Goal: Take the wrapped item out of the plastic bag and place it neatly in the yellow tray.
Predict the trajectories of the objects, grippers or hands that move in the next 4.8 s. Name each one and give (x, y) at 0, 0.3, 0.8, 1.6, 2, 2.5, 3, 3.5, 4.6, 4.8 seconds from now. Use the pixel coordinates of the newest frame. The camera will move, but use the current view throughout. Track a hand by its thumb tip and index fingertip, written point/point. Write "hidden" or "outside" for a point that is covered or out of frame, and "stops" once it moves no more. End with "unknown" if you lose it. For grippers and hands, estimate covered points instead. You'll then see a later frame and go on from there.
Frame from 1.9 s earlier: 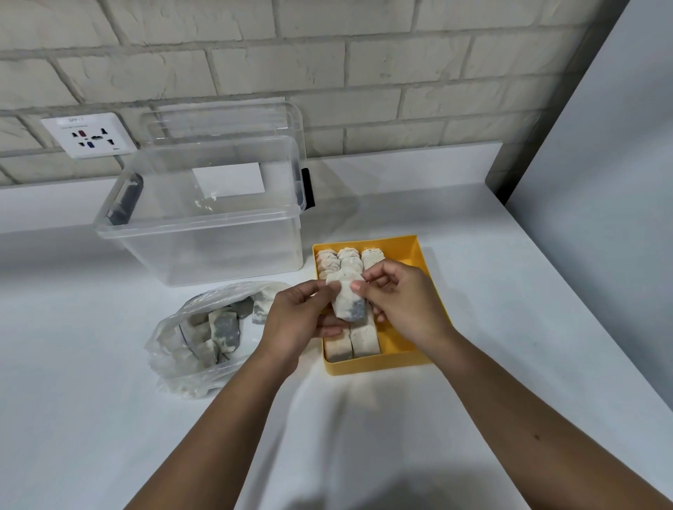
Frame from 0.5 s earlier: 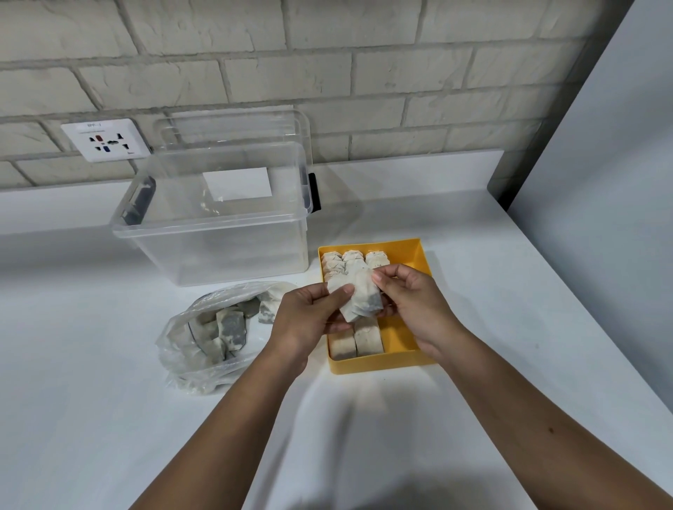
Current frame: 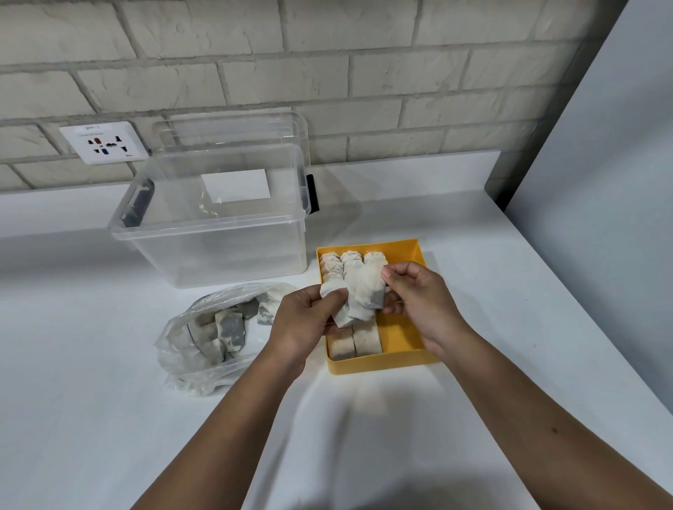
white tea bag: (367, 286) (390, 287) (380, 287) (380, 291) (380, 291) hidden hidden hidden hidden hidden
white tea bag: (354, 305) (343, 294) (344, 296) (394, 300) (398, 269) (388, 304) (385, 304) (382, 303) hidden hidden
white tea bag: (335, 300) (323, 298) (324, 300) (333, 297) (333, 298) (334, 299) (344, 293) (394, 301) (386, 307) (386, 307)
left hand: (344, 291)/(352, 293) (328, 289)/(335, 291) (329, 291)/(335, 292) (335, 288)/(340, 288) (335, 289)/(339, 290) (335, 288)/(339, 290) (347, 287)/(349, 289) (326, 296)/(318, 278) (221, 290)/(226, 278) (194, 317)/(200, 309)
right hand: (384, 270)/(380, 272) (407, 264)/(406, 267) (388, 272)/(390, 276) (399, 286)/(401, 288) (406, 251)/(406, 254) (398, 291)/(398, 288) (364, 295)/(368, 287) (402, 300)/(412, 303) (298, 305)/(304, 292) (252, 319)/(244, 312)

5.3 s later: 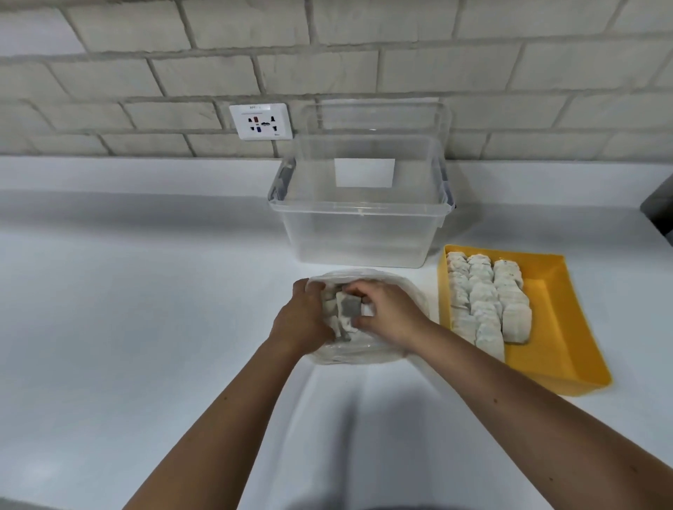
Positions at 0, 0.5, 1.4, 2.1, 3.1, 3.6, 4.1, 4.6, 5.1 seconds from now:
white tea bag: (348, 309) (350, 313) (310, 280) (334, 307) (321, 300) hidden hidden hidden hidden
white tea bag: hidden hidden hidden hidden (350, 312) (337, 301) (323, 305) (334, 299) (424, 306)
white tea bag: hidden hidden hidden hidden hidden hidden hidden (363, 303) (521, 294)
left hand: (340, 337)/(322, 287) (325, 330)/(332, 294) (310, 284)/(312, 295) (335, 283)/(339, 312) (311, 289)/(312, 306) (342, 308)/(342, 301) (315, 300)/(316, 295) (325, 292)/(326, 291) (411, 292)/(408, 291)
right hand: (352, 324)/(344, 294) (353, 311)/(352, 308) (353, 305)/(358, 302) (348, 316)/(347, 315) (359, 304)/(359, 309) (344, 292)/(342, 295) (353, 322)/(343, 300) (356, 301)/(358, 298) (524, 284)/(515, 282)

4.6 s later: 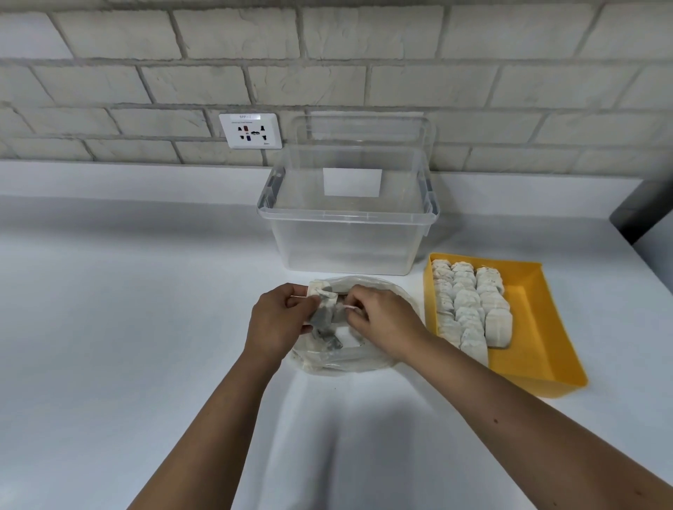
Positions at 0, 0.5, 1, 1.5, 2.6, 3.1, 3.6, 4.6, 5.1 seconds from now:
white tea bag: hidden hidden hidden hidden hidden hidden (481, 315) (498, 321) (514, 360)
white tea bag: hidden hidden hidden hidden (475, 318) (473, 315) (510, 322) (526, 349) (526, 349)
white tea bag: (323, 306) (411, 311) (460, 319) (483, 325) (513, 348) (509, 346) (509, 346) hidden hidden
white tea bag: (351, 309) (502, 300) (505, 347) (520, 351) hidden hidden hidden hidden hidden
left hand: (314, 299)/(314, 298) (398, 298)/(395, 298) (447, 306)/(441, 308) (469, 312)/(460, 314) (462, 308)/(459, 309) (459, 304)/(457, 309) (478, 306)/(479, 311) (489, 312)/(486, 313) (439, 311)/(432, 292)
right hand: (345, 308)/(347, 304) (504, 290)/(496, 288) (504, 332)/(505, 331) (483, 321)/(490, 308) (509, 338)/(511, 340) (508, 313)/(512, 306) (510, 318)/(513, 315) (503, 326)/(502, 302) (517, 358)/(541, 362)

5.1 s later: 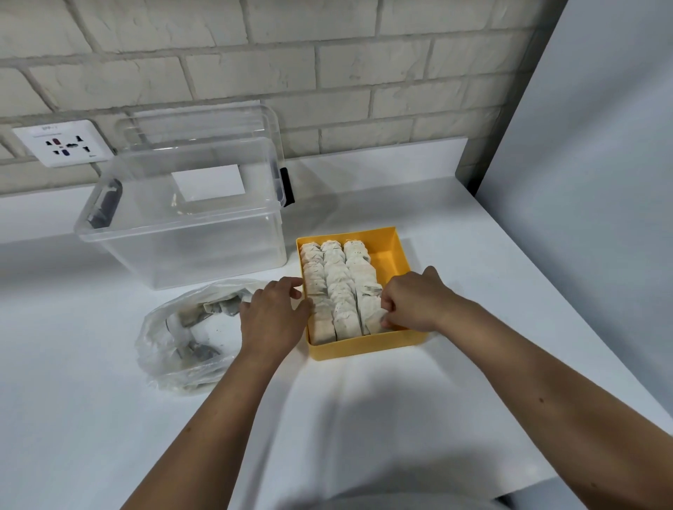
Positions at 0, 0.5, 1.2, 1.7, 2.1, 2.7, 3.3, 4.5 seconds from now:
white tea bag: hidden hidden hidden hidden (215, 316) (207, 324) (193, 313) (192, 316)
left hand: (306, 294)/(300, 277) (305, 293)/(301, 277) (174, 320)/(182, 307) (183, 345)/(186, 298) (179, 343)/(186, 297) (184, 336)/(184, 304) (186, 300)/(194, 309) (172, 320)/(187, 325)
right hand: (381, 318)/(397, 316) (366, 290)/(381, 282) (223, 317)/(218, 311) (214, 328)/(208, 286) (208, 333)/(206, 303) (216, 318)/(217, 315) (204, 284)/(201, 288) (207, 287)/(204, 293)

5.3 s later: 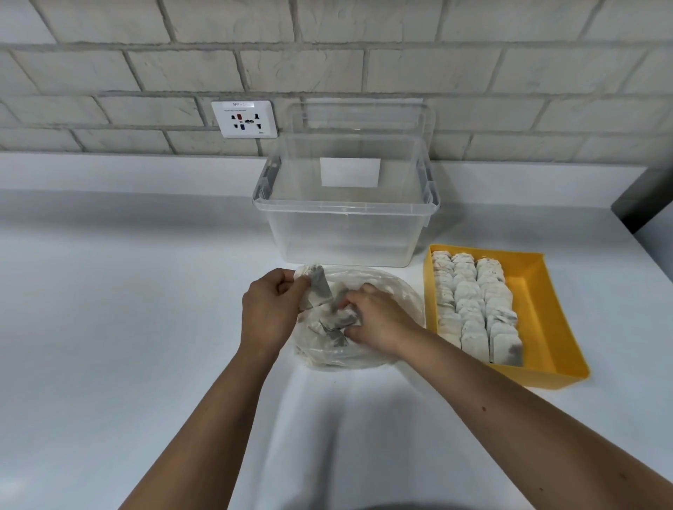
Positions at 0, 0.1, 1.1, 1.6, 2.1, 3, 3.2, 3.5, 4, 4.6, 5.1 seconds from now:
white tea bag: (343, 314) (345, 314) (333, 306) (312, 299) (313, 298) (409, 302) (432, 303) (468, 304) (459, 312) (474, 314) (490, 306)
white tea bag: hidden hidden hidden hidden (364, 302) (461, 324) (481, 312) (508, 302) (518, 347) (515, 352) (515, 352)
left hand: (308, 275)/(309, 285) (307, 275)/(308, 285) (327, 288)/(332, 301) (300, 280)/(303, 291) (302, 281)/(305, 296) (443, 298)/(452, 306) (462, 292)/(469, 300) (456, 287)/(461, 297) (448, 294)/(453, 305) (465, 296)/(464, 305) (466, 296)/(475, 306)
right hand: (346, 329)/(337, 307) (345, 319)/(341, 310) (331, 298)/(335, 270) (340, 312)/(327, 294) (352, 285)/(350, 289) (465, 307)/(460, 292) (479, 304)/(477, 286) (515, 294)/(513, 290) (509, 342)/(505, 338) (487, 307)/(493, 295) (498, 295)/(511, 299)

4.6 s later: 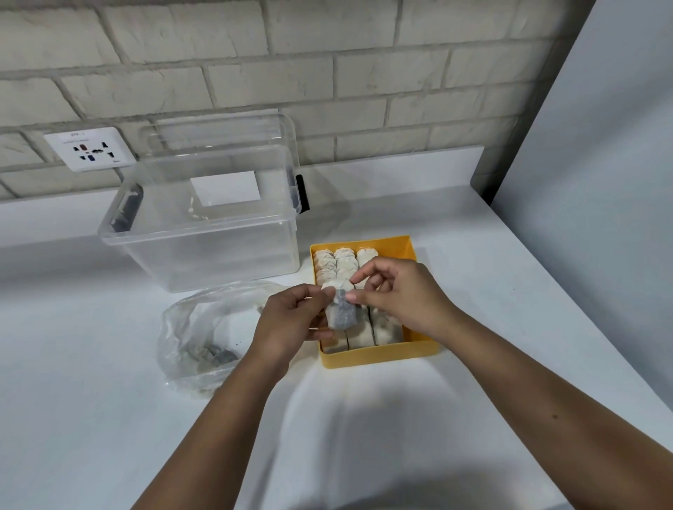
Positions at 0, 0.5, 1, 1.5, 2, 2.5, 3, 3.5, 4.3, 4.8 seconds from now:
white tea bag: hidden hidden hidden (343, 311) (341, 310) (348, 296) (354, 297) (353, 299) (398, 274) (399, 275)
white tea bag: hidden (340, 311) (350, 305) (356, 305) (354, 303) (369, 301) (403, 278) (392, 266) (394, 258) (394, 258)
white tea bag: (341, 305) (354, 294) (406, 256) (393, 265) (391, 263) (389, 252) stops
left hand: (331, 290)/(334, 299) (331, 289)/(341, 297) (336, 287)/(341, 295) (343, 287)/(346, 297) (339, 288)/(345, 296) (357, 282)/(355, 286) (350, 285)/(354, 286) (350, 292)/(349, 285) (323, 278)/(319, 275) (314, 292)/(313, 280)
right hand: (346, 296)/(353, 284) (359, 283)/(369, 284) (409, 243)/(407, 240) (395, 252)/(403, 257) (391, 248)/(402, 251) (367, 287)/(373, 285) (406, 264)/(410, 265) (393, 250)/(398, 251) (396, 270)/(405, 272) (397, 266)/(405, 268)

